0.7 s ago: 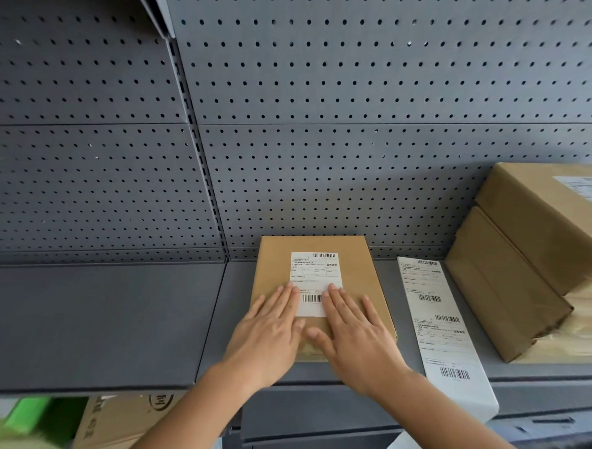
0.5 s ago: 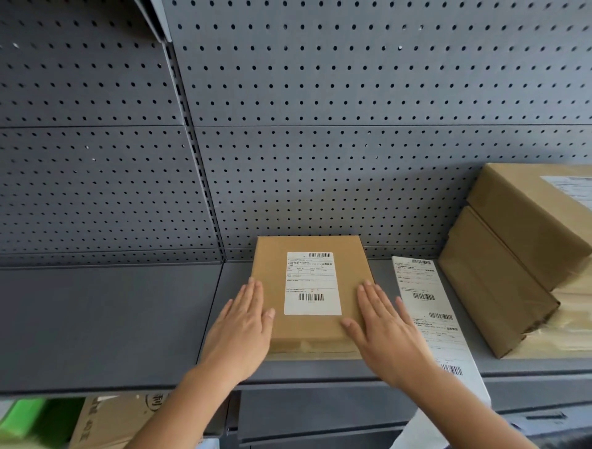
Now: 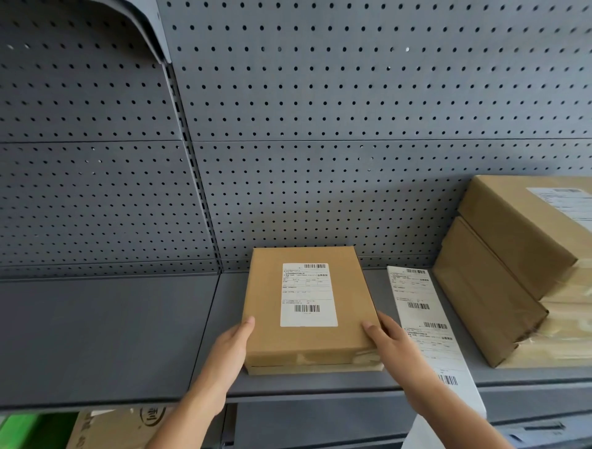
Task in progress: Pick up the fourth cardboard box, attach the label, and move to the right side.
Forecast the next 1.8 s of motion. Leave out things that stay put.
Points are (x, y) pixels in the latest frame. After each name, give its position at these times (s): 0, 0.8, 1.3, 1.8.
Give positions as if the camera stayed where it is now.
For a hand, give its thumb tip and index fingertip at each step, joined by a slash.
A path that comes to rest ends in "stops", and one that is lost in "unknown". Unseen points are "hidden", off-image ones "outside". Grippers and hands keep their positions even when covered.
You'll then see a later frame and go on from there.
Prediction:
flat cardboard box with white shipping label: (310, 305) (429, 173) outside outside
left hand: (255, 315)/(250, 316) (338, 176)/(355, 210) outside/(591, 154) outside/(581, 188)
right hand: (366, 323)/(361, 312) (555, 170)/(533, 167) outside outside

